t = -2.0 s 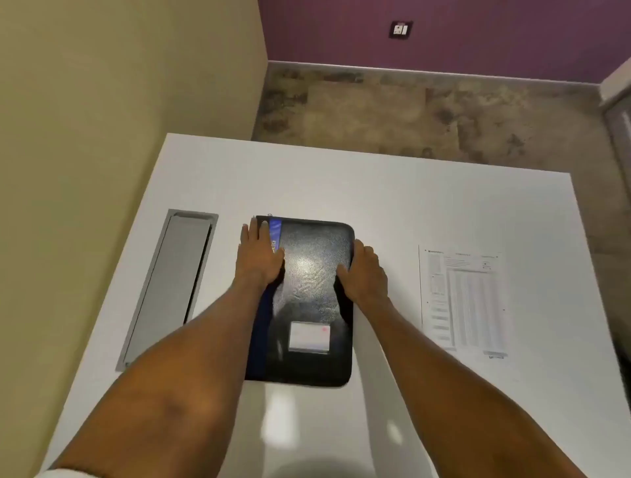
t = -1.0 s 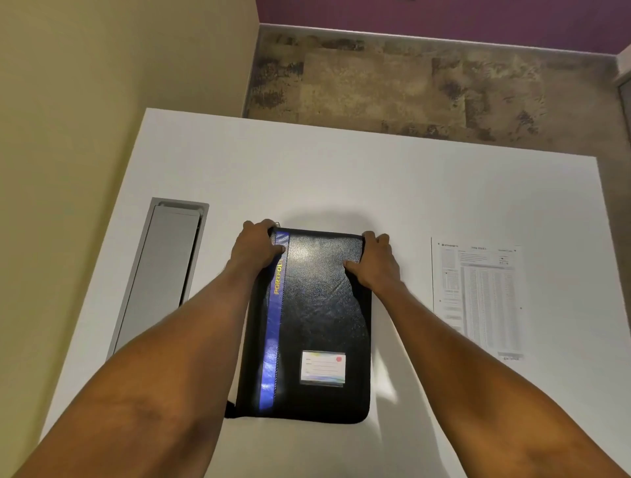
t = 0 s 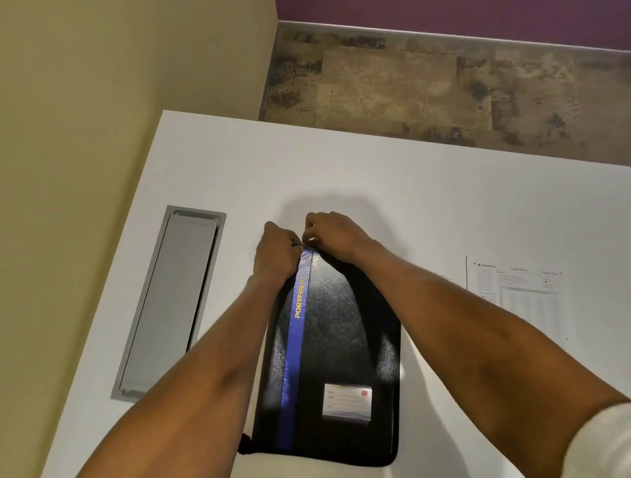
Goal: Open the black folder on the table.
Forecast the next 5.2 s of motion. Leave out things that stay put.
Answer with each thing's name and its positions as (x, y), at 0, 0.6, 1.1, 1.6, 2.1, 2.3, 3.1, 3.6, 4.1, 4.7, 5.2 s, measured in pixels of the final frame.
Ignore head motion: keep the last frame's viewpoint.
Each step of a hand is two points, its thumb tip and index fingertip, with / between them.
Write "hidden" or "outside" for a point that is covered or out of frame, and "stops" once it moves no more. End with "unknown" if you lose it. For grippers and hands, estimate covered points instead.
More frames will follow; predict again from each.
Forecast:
black zippered portfolio folder with blue stripe: (332, 351) (332, 352) (332, 352) (331, 353) (323, 347) (321, 347) (322, 336) (329, 339) (332, 338) (336, 334) (341, 342)
left hand: (297, 246)/(295, 245) (294, 245)/(298, 251) (293, 247)/(298, 251) (343, 247)/(343, 235) (400, 283)/(406, 272) (405, 276)/(406, 268) (406, 279)/(403, 271) (385, 447)/(404, 391) outside/(400, 431) (384, 475)/(412, 446) outside/(410, 467)
right hand: (310, 241)/(308, 244) (325, 240)/(330, 243) (396, 254)/(395, 257) (413, 294)/(412, 296) (410, 291)/(408, 295) (413, 299)/(412, 305) (401, 433)/(399, 433) (403, 446)/(403, 454) (407, 464)/(408, 473) outside outside

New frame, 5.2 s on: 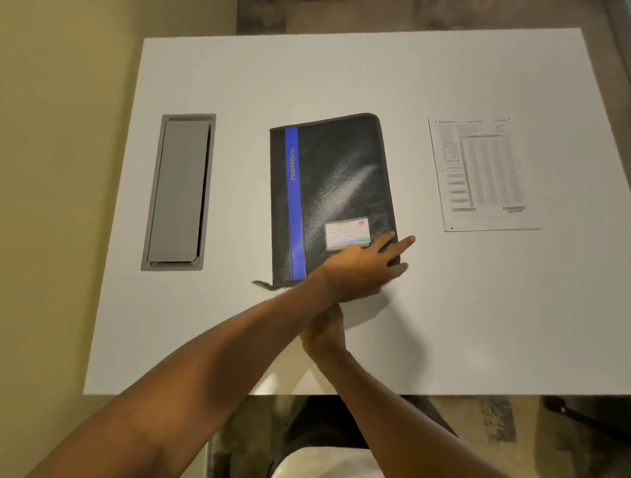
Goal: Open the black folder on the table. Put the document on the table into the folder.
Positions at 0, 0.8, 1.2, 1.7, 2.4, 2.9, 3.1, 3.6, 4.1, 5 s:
black zippered portfolio folder with blue stripe: (331, 199) (294, 207) (271, 207) (268, 209) stops
stack of printed white paper sheets: (481, 172) (481, 172) (481, 172) (481, 172) (481, 172) (481, 172) (481, 172) (477, 171) (475, 175) (501, 159)
left hand: (379, 270)/(397, 258) (230, 250)/(227, 225) (158, 262)/(133, 241) (190, 276)/(152, 261) (234, 242)/(207, 225) (417, 173)/(394, 151) (450, 164)/(425, 146) (466, 170)/(444, 163) (459, 156)/(439, 168) (467, 146)/(467, 138)
right hand: (306, 310)/(297, 300) (365, 293)/(367, 254) (366, 296)/(365, 257) (364, 295)/(363, 257) (387, 265)/(388, 227) (485, 176)/(506, 147) (504, 164)/(525, 141) (509, 166)/(529, 152) (512, 168)/(530, 152) (544, 154)/(529, 144)

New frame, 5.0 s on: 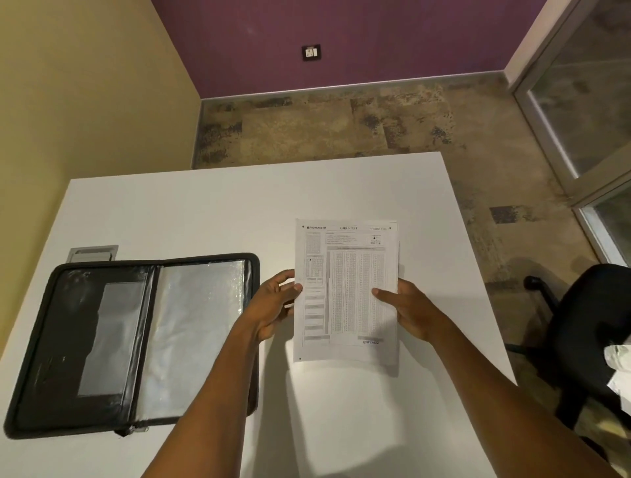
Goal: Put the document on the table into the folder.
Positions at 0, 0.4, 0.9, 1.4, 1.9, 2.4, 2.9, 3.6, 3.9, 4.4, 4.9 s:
stack of printed white paper sheets: (347, 291) (341, 284) (343, 304) (352, 306) (322, 305) (220, 306) (218, 280) (231, 257) (225, 233) (215, 202) (164, 186)
left hand: (304, 288)/(308, 277) (315, 289)/(312, 270) (322, 315)/(317, 297) (326, 313)/(325, 299) (295, 307)/(294, 294) (186, 307)/(193, 291) (158, 283)/(162, 277) (163, 271)/(168, 273) (167, 277)/(171, 276) (175, 277)/(174, 279) (174, 276)/(179, 273)
right hand: (373, 292)/(366, 278) (371, 293)/(364, 281) (364, 317)/(367, 305) (365, 317)/(375, 304) (338, 317)/(340, 294) (239, 304)/(238, 288) (227, 275)/(231, 268) (241, 257)/(246, 248) (236, 237)/(240, 228) (223, 208)/(235, 199) (178, 189)/(189, 180)

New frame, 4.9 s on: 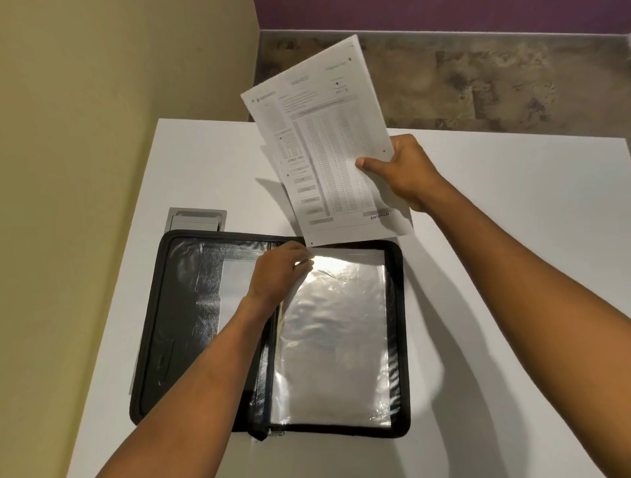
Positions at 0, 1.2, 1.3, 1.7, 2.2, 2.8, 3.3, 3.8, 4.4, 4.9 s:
stack of printed white paper sheets: (329, 150) (310, 192) (311, 193) (319, 198) (322, 202) (327, 209) (327, 219) (330, 232) (331, 250) (331, 283)
left hand: (312, 262)/(314, 258) (376, 255)/(376, 262) (368, 265)/(373, 270) (368, 294)/(377, 284) (379, 277)/(381, 276) (376, 265)/(381, 262) (381, 248)/(380, 255) (380, 246)/(379, 252) (381, 244)/(380, 250) (380, 250)/(381, 258)
right hand: (358, 159)/(361, 146) (328, 192)/(327, 184) (328, 191)/(327, 184) (336, 197)/(338, 194) (334, 200)/(338, 198) (340, 209)/(342, 206) (341, 220)/(345, 217) (369, 221)/(378, 221) (372, 207)/(367, 202) (372, 226)/(370, 224)

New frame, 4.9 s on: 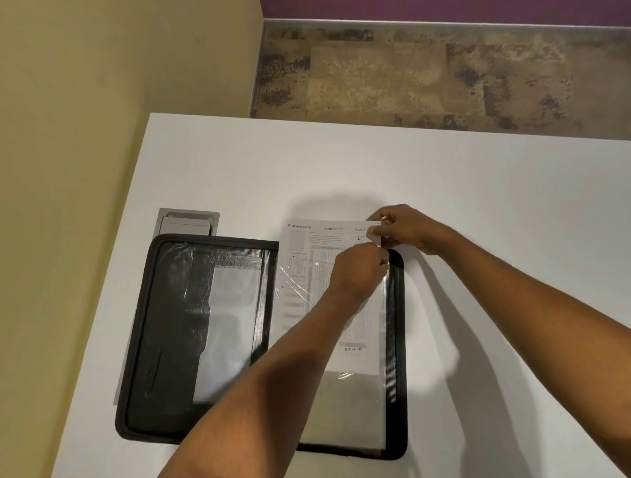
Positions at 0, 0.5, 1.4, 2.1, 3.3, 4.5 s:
stack of printed white paper sheets: (326, 294) (328, 319) (330, 335) (326, 355) stops
left hand: (380, 260)/(380, 268) (379, 262)/(380, 271) (372, 268)/(380, 262) (352, 271)/(353, 259) (301, 257)/(300, 262) (348, 346)/(358, 307)
right hand: (372, 234)/(370, 232) (382, 250)/(369, 257) (382, 271)/(386, 270) (370, 278)/(370, 269) (376, 266)/(378, 269) (394, 275)/(396, 266)

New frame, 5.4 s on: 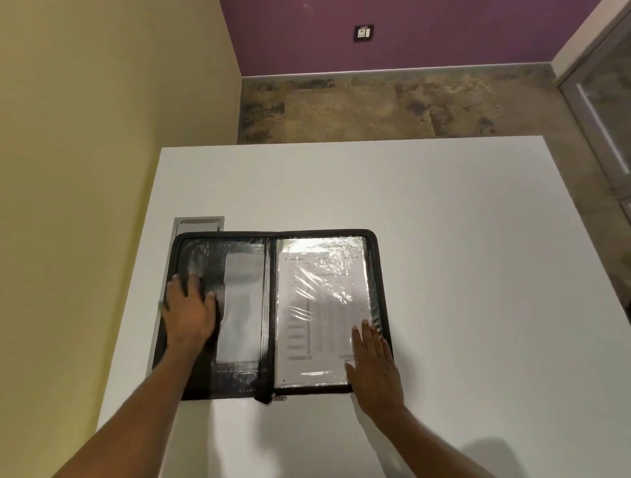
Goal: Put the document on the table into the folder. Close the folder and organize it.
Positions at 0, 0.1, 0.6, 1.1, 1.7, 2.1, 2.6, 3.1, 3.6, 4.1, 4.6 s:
black zippered portfolio folder with blue stripe: (270, 313) (270, 314) (271, 315) (274, 327) (322, 318) (337, 306) (332, 306) (334, 314) stops
left hand: (210, 295)/(190, 279) (190, 302)/(169, 293) (165, 305)/(158, 311) (183, 283)/(183, 295) (324, 301)/(329, 273) (364, 324)/(357, 285) (364, 322)/(359, 289) (323, 356)/(314, 323) (292, 416)/(279, 394) (279, 406)/(281, 402) (280, 403)/(282, 407)
right hand: (348, 357)/(358, 323) (349, 358)/(358, 324) (349, 360)/(358, 325) (282, 331)/(298, 289) (343, 318)/(335, 275) (388, 307)/(383, 289) (378, 328)/(388, 298) (368, 364)/(379, 326) (324, 421)/(329, 409) (301, 418)/(299, 405) (294, 412)/(296, 425)

